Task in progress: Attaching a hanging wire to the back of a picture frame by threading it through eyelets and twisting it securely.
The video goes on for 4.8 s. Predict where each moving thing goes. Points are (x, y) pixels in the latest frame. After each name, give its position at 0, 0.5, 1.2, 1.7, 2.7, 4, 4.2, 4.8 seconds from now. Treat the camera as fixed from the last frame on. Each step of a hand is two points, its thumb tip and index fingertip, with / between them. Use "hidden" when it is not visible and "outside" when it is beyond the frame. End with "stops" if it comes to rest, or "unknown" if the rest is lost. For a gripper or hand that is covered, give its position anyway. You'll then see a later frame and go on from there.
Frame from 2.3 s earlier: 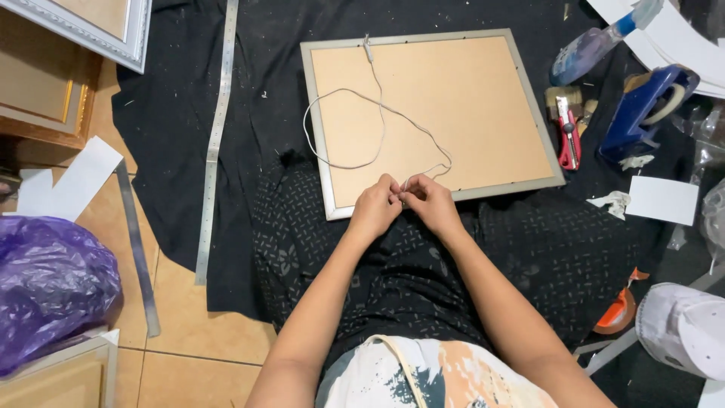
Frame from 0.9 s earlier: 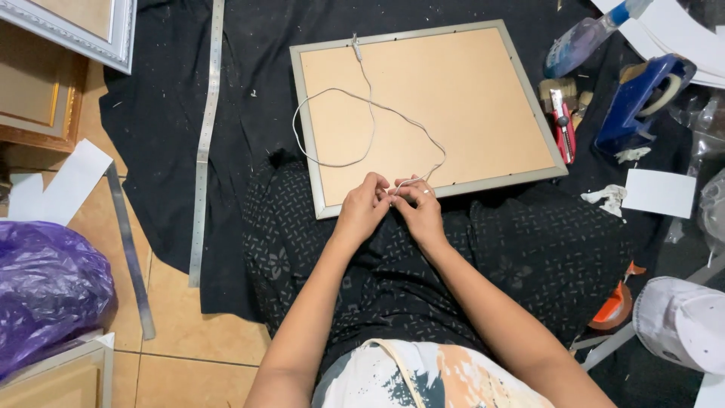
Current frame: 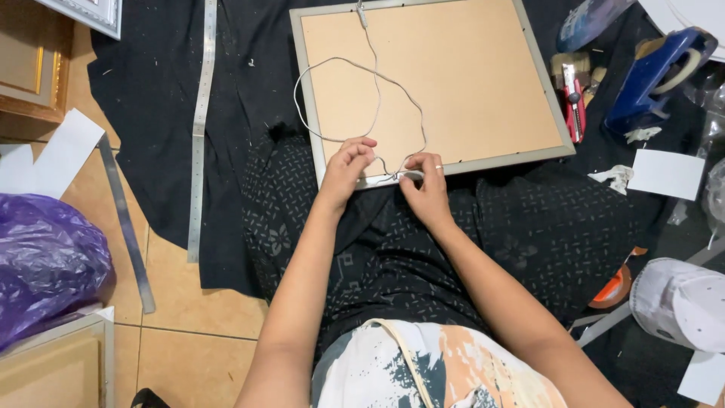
silver picture frame with tan backing: (428, 84) (428, 84) (407, 84) (408, 82) (412, 80) (427, 81) (427, 80) (435, 77)
thin gray hanging wire: (374, 91) (366, 87) (416, 152) (377, 150) (394, 145) (404, 137) (406, 134) (402, 116)
left hand: (370, 157)/(372, 162) (398, 128)/(399, 123) (410, 168)/(408, 167) (408, 163)/(409, 160) (395, 143)/(384, 147) (384, 123)/(385, 121) (386, 129)/(382, 131) (384, 125)/(385, 135)
right hand: (402, 181)/(409, 167) (415, 157)/(410, 156) (712, 7)/outside (410, 169)/(403, 157) (454, 110)/(456, 81) (412, 156)/(414, 153) (398, 140)/(404, 139) (388, 119)/(393, 112)

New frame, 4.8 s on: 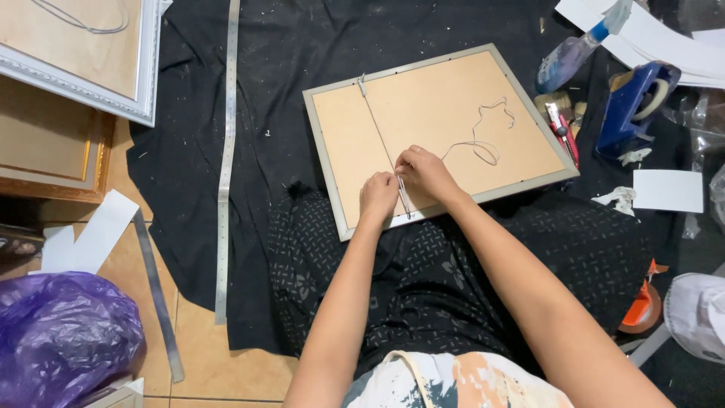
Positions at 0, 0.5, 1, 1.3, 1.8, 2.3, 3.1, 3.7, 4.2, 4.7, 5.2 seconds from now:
right hand: (397, 174)/(402, 168) (399, 169)/(403, 166) (409, 185)/(407, 181) (403, 193)/(403, 190) (400, 202)/(400, 196) (400, 193)/(405, 195) (438, 157)/(436, 169) (468, 131)/(460, 145) (473, 140)/(476, 132) (404, 198)/(407, 193) (493, 131)/(501, 134)

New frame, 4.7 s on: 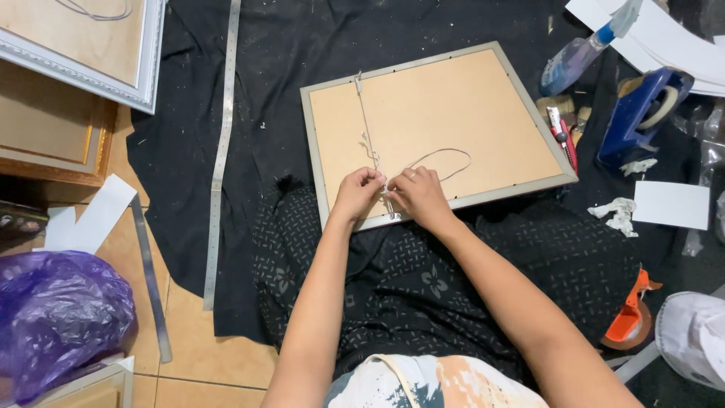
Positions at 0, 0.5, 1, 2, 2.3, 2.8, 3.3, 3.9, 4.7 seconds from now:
thin gray hanging wire: (391, 170) (403, 171) (407, 169) (405, 169) (405, 168) (404, 169) (404, 167) (405, 167) (409, 172)
right hand: (389, 196)/(391, 190) (482, 132)/(490, 136) (387, 186)/(388, 179) (390, 186)/(393, 184) (390, 186)/(390, 184) (384, 201)/(387, 190) (384, 196)/(392, 189) (398, 181)/(393, 185) (529, 116)/(518, 122)

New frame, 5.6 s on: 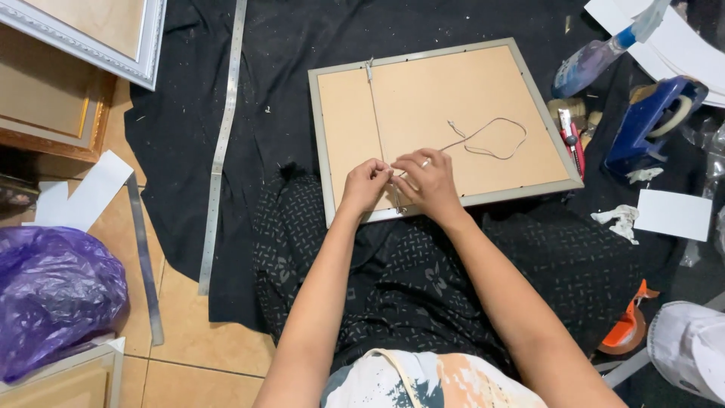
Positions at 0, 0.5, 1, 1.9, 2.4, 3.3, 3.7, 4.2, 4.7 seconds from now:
thin gray hanging wire: (431, 154) (428, 160) (428, 159) (418, 162) (419, 164) (417, 164) (417, 164) (408, 169) (414, 168)
right hand: (391, 176)/(394, 166) (395, 179)/(398, 176) (397, 179)/(401, 175) (389, 191)/(393, 187) (383, 186)/(397, 189) (401, 183)/(400, 185) (402, 180)/(400, 181) (490, 123)/(481, 141) (518, 118)/(520, 111)

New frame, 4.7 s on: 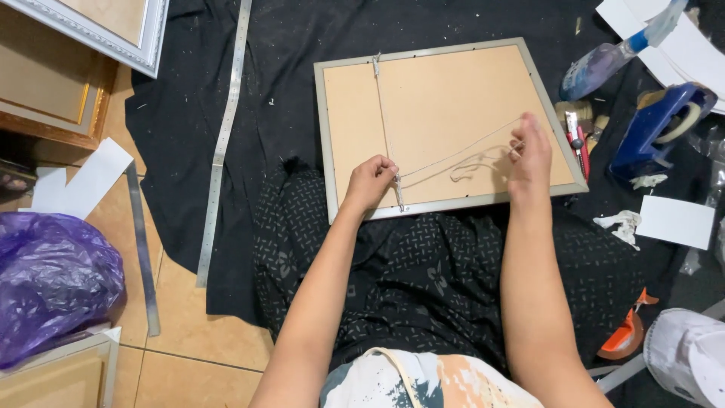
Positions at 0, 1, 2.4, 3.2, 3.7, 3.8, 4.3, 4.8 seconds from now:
thin gray hanging wire: (419, 168) (423, 165) (417, 161) (416, 159) (415, 158) (412, 157) (403, 151) (407, 168)
right hand: (526, 121)/(528, 114) (403, 180)/(405, 178) (403, 187)/(399, 186) (396, 187)/(404, 188) (401, 183)/(409, 186) (401, 183)/(409, 186) (421, 160)/(420, 171) (501, 123)/(491, 137)

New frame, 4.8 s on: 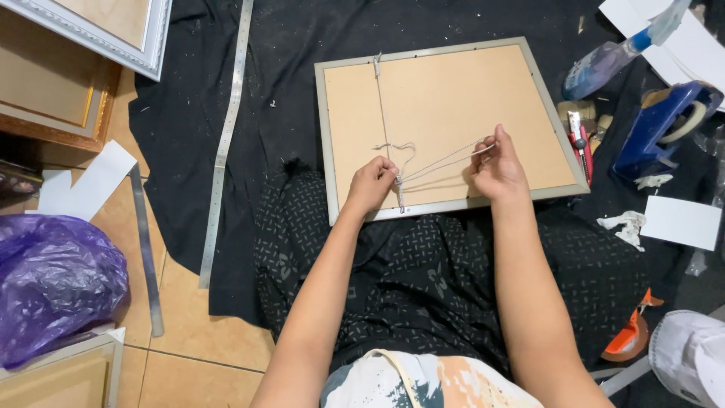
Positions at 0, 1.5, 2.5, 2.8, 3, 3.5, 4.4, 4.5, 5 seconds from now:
thin gray hanging wire: (408, 170) (411, 167) (424, 155) (425, 154) (426, 156) (428, 161) (425, 162) stops
right hand: (503, 125)/(493, 139) (425, 173)/(428, 171) (403, 183)/(406, 179) (402, 186)/(404, 179) (401, 183)/(405, 180) (402, 186)/(406, 182) (403, 186)/(402, 186) (404, 186)/(401, 186) (393, 198)/(396, 196)

